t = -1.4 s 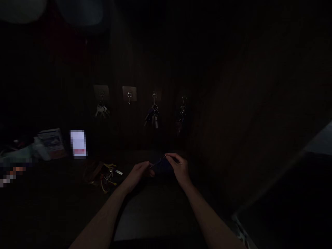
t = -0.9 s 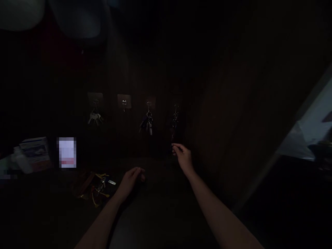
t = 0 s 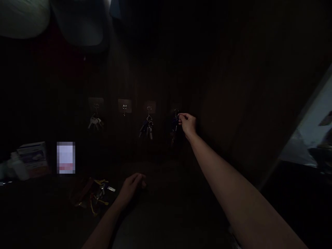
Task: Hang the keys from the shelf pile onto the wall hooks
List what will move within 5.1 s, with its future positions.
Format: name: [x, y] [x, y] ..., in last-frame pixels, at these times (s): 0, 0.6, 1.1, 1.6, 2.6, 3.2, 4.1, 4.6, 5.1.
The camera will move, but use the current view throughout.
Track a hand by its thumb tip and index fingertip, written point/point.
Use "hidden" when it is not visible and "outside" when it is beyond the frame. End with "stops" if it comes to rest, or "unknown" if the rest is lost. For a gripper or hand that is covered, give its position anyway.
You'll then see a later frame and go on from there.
pile of keys with colored cords: [96, 194] [96, 194] [96, 194] [96, 194] [98, 192] [126, 193] [127, 196] stops
left hand: [143, 174]/[146, 179] [143, 174]/[146, 179] [142, 174]/[146, 179] [140, 173]/[143, 178] [94, 175]/[91, 173] [125, 176]/[125, 173] [113, 172]/[116, 170] [107, 170]/[111, 168] [111, 171]/[111, 169]
right hand: [180, 116]/[177, 115] [179, 119]/[175, 117] [170, 142]/[169, 139] [154, 171]/[151, 169] [150, 175]/[146, 177] [146, 181]/[140, 179] [141, 187]/[136, 185] [145, 182]/[142, 180] [142, 185]/[136, 181]

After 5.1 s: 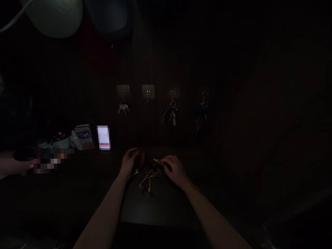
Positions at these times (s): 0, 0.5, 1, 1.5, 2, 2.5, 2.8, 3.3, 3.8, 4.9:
key with dark cord: hidden hidden hidden hidden hidden hidden hidden hidden [160, 158] [149, 107]
left hand: [138, 151]/[138, 149] [147, 159]/[147, 160] [152, 162]/[150, 162] [152, 159]/[153, 160] [160, 168]/[162, 166] [158, 165]/[163, 166] [157, 164]/[163, 166] [159, 166]/[160, 162] [156, 160]/[159, 156] [147, 109]/[145, 110]
right hand: [165, 166]/[159, 162] [161, 169]/[155, 164] [162, 167]/[157, 164] [158, 166]/[156, 167] [163, 158]/[161, 160] [164, 157]/[163, 161] [164, 157]/[163, 161] [165, 155]/[163, 158] [163, 156]/[162, 161] [166, 154]/[163, 159]

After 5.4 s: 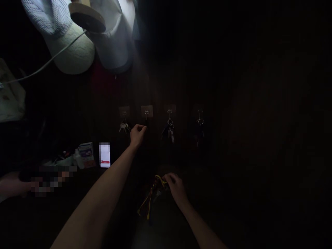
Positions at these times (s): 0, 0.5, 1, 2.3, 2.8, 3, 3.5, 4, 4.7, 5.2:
pile of keys with colored cords: [154, 192] [153, 193] [153, 193] [152, 194] [152, 197] [150, 198] [145, 209] [145, 210] [148, 201] [148, 202]
left hand: [146, 127]/[145, 128] [147, 132]/[145, 132] [145, 151]/[144, 150] [146, 181]/[149, 178] [154, 192]/[158, 183] [152, 187]/[155, 184] [154, 185]/[157, 182] [156, 185]/[156, 191] [151, 181]/[156, 175] [154, 180]/[155, 180]
right hand: [165, 174]/[162, 180] [166, 174]/[163, 180] [165, 174]/[162, 180] [166, 177]/[163, 181] [162, 184]/[161, 180] [163, 186]/[162, 184] [162, 177]/[162, 179] [163, 176]/[165, 179] [163, 177]/[161, 179] [166, 174]/[162, 171]

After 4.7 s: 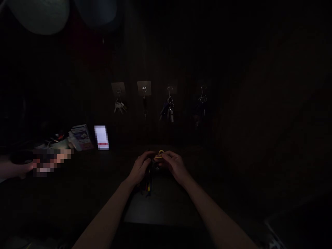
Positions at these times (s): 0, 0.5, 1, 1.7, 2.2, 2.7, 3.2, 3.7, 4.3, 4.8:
key with yellow cord loop: [159, 156] [156, 157] [147, 152] [141, 142] [137, 112] [142, 101] [144, 104] stops
left hand: [150, 159]/[156, 154] [154, 158]/[155, 158] [146, 152]/[146, 155] [142, 144]/[139, 147] [142, 115]/[140, 116] [144, 103]/[144, 104] [146, 110]/[145, 110] [147, 118]/[142, 113] [148, 142]/[146, 138] [155, 157]/[156, 154]
right hand: [163, 154]/[160, 156] [165, 152]/[161, 149] [168, 153]/[164, 155] stops

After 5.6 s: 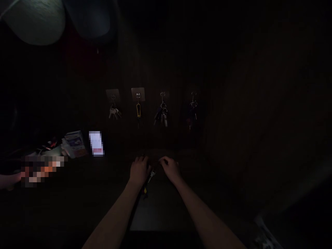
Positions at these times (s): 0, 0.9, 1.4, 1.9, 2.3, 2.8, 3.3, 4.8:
pile of keys with colored cords: [147, 180] [145, 180] [144, 181] [144, 180] [143, 180] [141, 182] stops
key with red-orange cord loop: hidden hidden hidden [152, 161] [151, 161] [146, 160] [146, 159] [142, 157]
left hand: [148, 166]/[149, 161] [147, 163]/[151, 161] [151, 161]/[154, 162] [150, 157]/[152, 157] [148, 155]/[150, 156] [141, 153]/[143, 155] [140, 151]/[141, 154] [140, 149]/[139, 151]
right hand: [161, 159]/[158, 162] [156, 161]/[155, 163] [156, 159]/[156, 161] [153, 163]/[152, 163] [156, 158]/[157, 161] [153, 164]/[153, 159] [152, 166]/[152, 160] [155, 161]/[154, 161]

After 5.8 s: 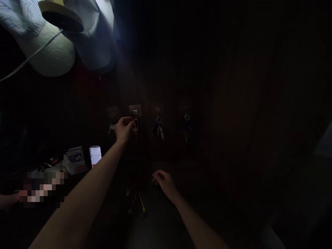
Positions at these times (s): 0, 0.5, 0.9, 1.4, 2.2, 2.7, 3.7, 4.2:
left hand: [133, 122]/[132, 118] [135, 121]/[135, 118] [134, 129]/[132, 124] [134, 150]/[133, 144] [130, 175]/[130, 167] [131, 177]/[133, 172] [143, 183]/[144, 179] [146, 183]/[149, 181]
right hand: [154, 174]/[153, 177] [154, 175]/[152, 178] [154, 175]/[152, 178] [153, 175]/[152, 178] [158, 170]/[157, 172] [162, 174]/[158, 173] [157, 176]/[154, 176] [156, 173]/[155, 171]

